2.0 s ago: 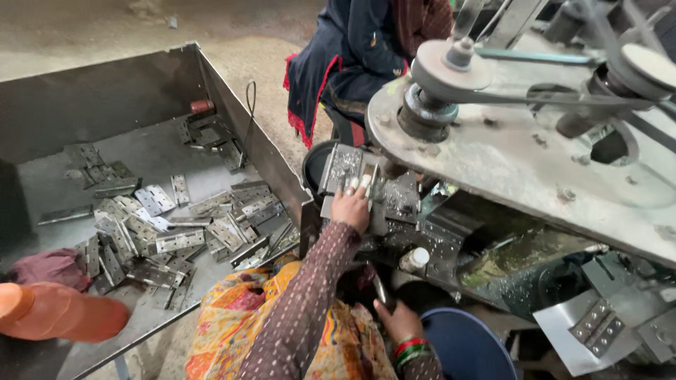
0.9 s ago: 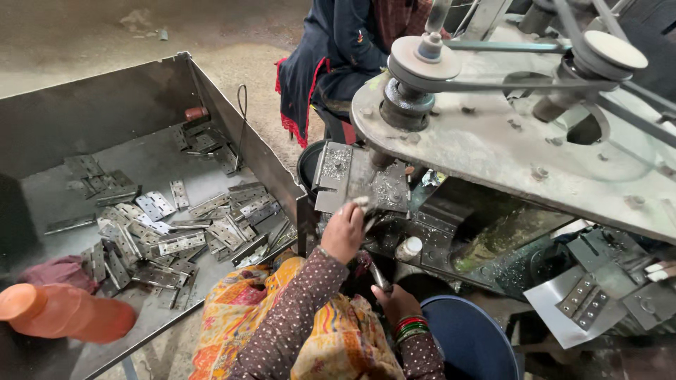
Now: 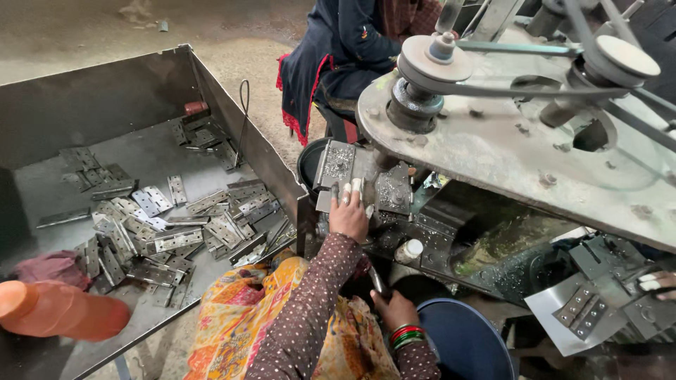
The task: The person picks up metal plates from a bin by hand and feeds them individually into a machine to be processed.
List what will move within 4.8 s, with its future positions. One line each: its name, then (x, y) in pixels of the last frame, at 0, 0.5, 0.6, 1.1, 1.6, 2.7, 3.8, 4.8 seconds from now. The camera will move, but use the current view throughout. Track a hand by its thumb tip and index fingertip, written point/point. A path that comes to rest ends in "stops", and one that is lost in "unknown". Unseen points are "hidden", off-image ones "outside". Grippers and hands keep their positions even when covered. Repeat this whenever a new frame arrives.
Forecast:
steel hinge plate: (357, 192) (357, 194) (356, 190) (354, 189) (354, 185) (358, 177) (357, 170) (358, 165)
left hand: (363, 211)/(357, 193) (363, 211)/(359, 202) (362, 210)/(359, 203) (361, 207)/(357, 200) (359, 207)/(355, 204) (364, 200)/(360, 198) (360, 199)/(359, 195) (234, 252)/(228, 243)

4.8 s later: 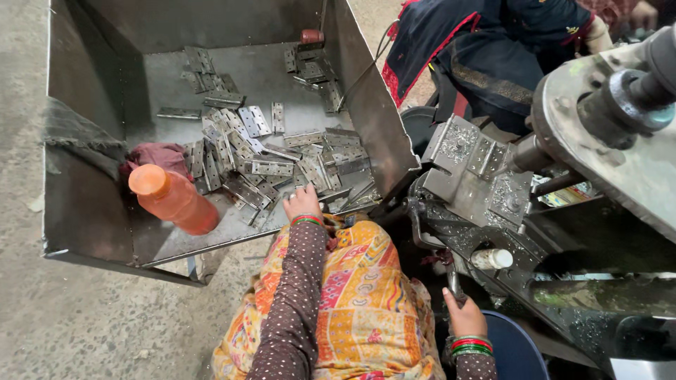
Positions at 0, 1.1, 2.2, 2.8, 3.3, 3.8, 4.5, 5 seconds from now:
steel hinge plate: hidden (291, 173) (408, 203) (460, 189) (462, 184) (466, 182) (468, 178) (474, 169)
metal machine lever handle: (454, 283) (452, 277) (448, 279) (447, 277) (440, 287) (436, 288) stops
left hand: (312, 201)/(309, 190) (297, 184)/(303, 171) (394, 223)/(408, 210) (457, 214)/(454, 206) (458, 207)/(457, 198) (460, 210)/(457, 204) (459, 202)/(458, 196) (463, 197)/(462, 191)
right hand: (445, 290)/(453, 303) (444, 284)/(452, 297) (442, 287)/(453, 298) (441, 289)/(451, 299) (433, 293)/(442, 304) (426, 296)/(438, 301) (433, 294)/(442, 304) (427, 297)/(437, 304)

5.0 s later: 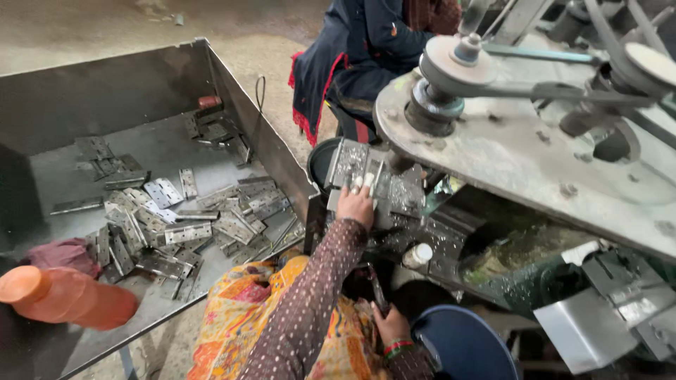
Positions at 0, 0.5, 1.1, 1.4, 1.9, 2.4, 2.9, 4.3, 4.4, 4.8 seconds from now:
steel hinge plate: (372, 176) (372, 171) (369, 213) (376, 198) (370, 210) (367, 189) (368, 193) (369, 189) stops
metal machine lever handle: (378, 293) (377, 294) (383, 276) (384, 282) (384, 286) (380, 287) (380, 293) (379, 289) (376, 292) (384, 283)
left hand: (370, 203)/(369, 198) (371, 198)/(370, 199) (370, 237)/(371, 221) (387, 206)/(384, 206) (372, 236)/(372, 215) (374, 223)/(372, 217) (373, 216)/(371, 211) (372, 214)/(370, 203) (371, 216)/(368, 209) (370, 211)/(368, 208)
right hand: (373, 304)/(386, 308) (370, 303)/(382, 305) (381, 295)/(400, 303) (378, 295)/(389, 306) (379, 296)/(393, 303) (375, 301)/(393, 303) (373, 300)/(388, 307) (373, 301)/(384, 305) (371, 301)/(383, 305) (380, 298)/(397, 307)

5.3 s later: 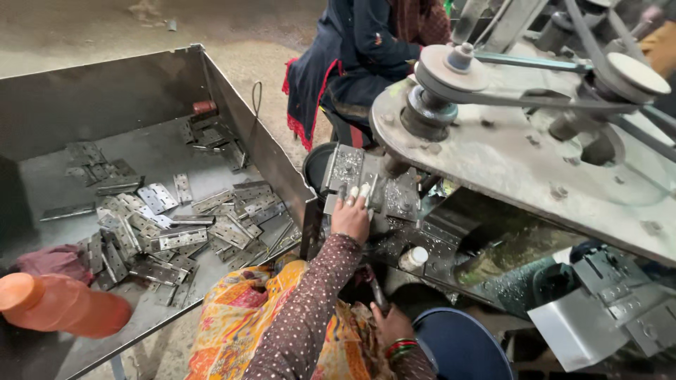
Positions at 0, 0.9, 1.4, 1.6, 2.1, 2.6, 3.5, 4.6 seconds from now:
steel hinge plate: (365, 186) (368, 173) (368, 169) (368, 169) (368, 169) (368, 169) (368, 169) hidden
steel hinge plate: hidden hidden hidden (233, 223) (229, 220) (359, 221) (363, 194) (367, 189)
metal machine lever handle: (378, 293) (377, 293) (386, 285) (389, 282) (389, 278) (385, 284) (382, 291) (377, 296)
left hand: (365, 213)/(363, 205) (366, 202)/(365, 203) (310, 229)/(313, 214) (261, 234)/(249, 224) (230, 226)/(230, 219) (359, 241)/(365, 231) (367, 219)/(363, 213) (367, 211)/(364, 204)
right hand: (373, 302)/(384, 307) (370, 304)/(385, 306) (380, 297)/(397, 304) (383, 293)/(399, 298) (383, 289)/(399, 296) (381, 297)/(397, 303) (376, 301)/(391, 304) (372, 307)/(384, 310)

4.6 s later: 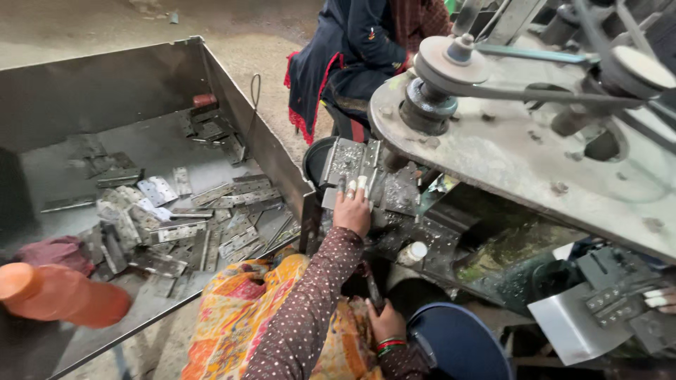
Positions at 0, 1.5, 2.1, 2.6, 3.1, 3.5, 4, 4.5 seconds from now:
steel hinge plate: (364, 182) (367, 169) (367, 203) (347, 203) (362, 197) (361, 190) stops
left hand: (365, 204)/(362, 197) (364, 200)/(363, 200) (376, 217)/(377, 212) (354, 222)/(346, 210) (372, 221)/(366, 212) (366, 213)/(366, 207) (367, 218)/(365, 212) (362, 218)/(360, 214)

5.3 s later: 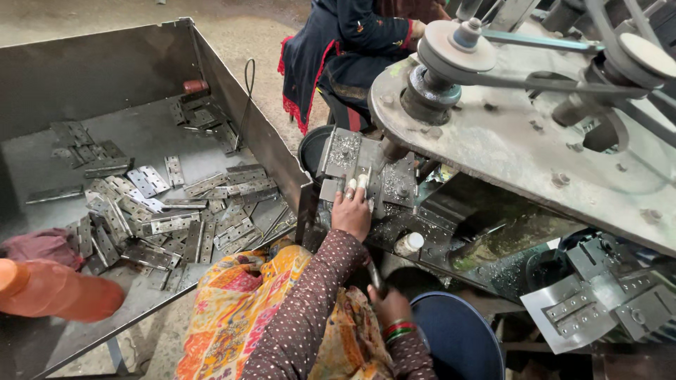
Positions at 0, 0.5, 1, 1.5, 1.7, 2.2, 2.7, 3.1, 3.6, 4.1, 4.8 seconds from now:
steel hinge plate: (361, 179) (362, 176) (367, 174) (367, 163) (366, 164) (366, 174) (369, 158) (369, 158) (369, 158) (369, 158) hidden
steel hinge plate: hidden hidden hidden hidden hidden hidden (180, 235) (201, 241) (355, 199) (364, 181) (365, 175)
left hand: (366, 208)/(364, 203) (365, 202)/(363, 197) (364, 204)/(364, 196) (364, 196)/(363, 192) (365, 193)/(362, 191) (355, 209)/(355, 206) (193, 239)/(185, 229) (205, 251)/(191, 236) (363, 216)/(354, 204) (369, 204)/(364, 193) (369, 197)/(367, 192)

